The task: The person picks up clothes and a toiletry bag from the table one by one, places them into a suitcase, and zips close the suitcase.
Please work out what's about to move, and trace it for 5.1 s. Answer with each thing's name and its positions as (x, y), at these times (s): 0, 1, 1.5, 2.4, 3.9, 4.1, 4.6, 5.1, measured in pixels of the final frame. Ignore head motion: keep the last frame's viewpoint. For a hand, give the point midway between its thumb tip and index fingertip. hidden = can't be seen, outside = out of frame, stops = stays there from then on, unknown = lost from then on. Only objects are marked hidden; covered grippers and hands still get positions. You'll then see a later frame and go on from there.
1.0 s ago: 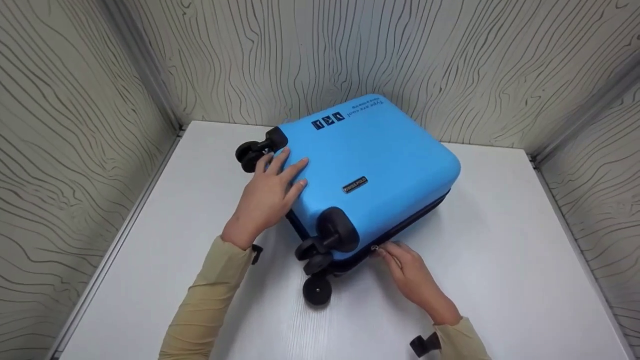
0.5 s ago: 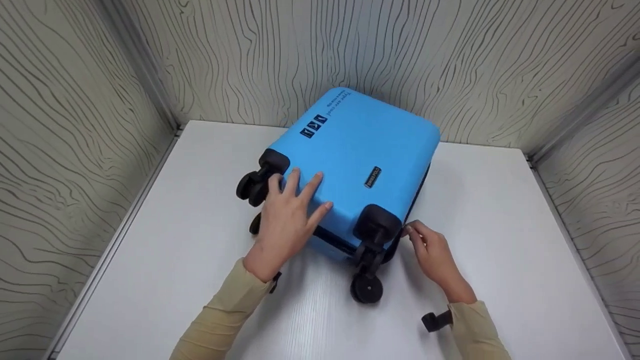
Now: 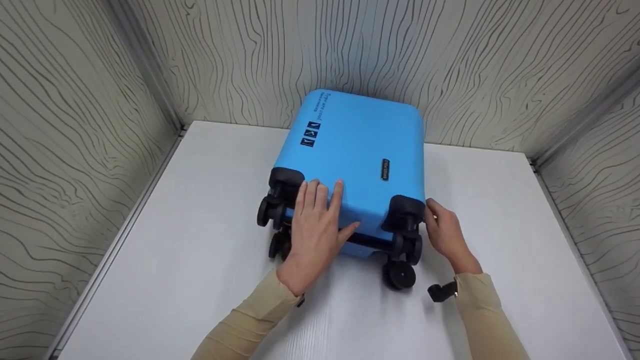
blue hard-shell wheeled suitcase: (353, 168) (357, 165) (358, 165) (358, 166) (358, 167) (358, 167) (365, 171) (372, 184)
left hand: (357, 210) (379, 206) (379, 205) (380, 204) (379, 204) (373, 207) (331, 189) (330, 172)
right hand: (431, 219) (438, 219) (442, 240) (418, 262) (335, 247) (336, 251) (348, 264) (368, 285)

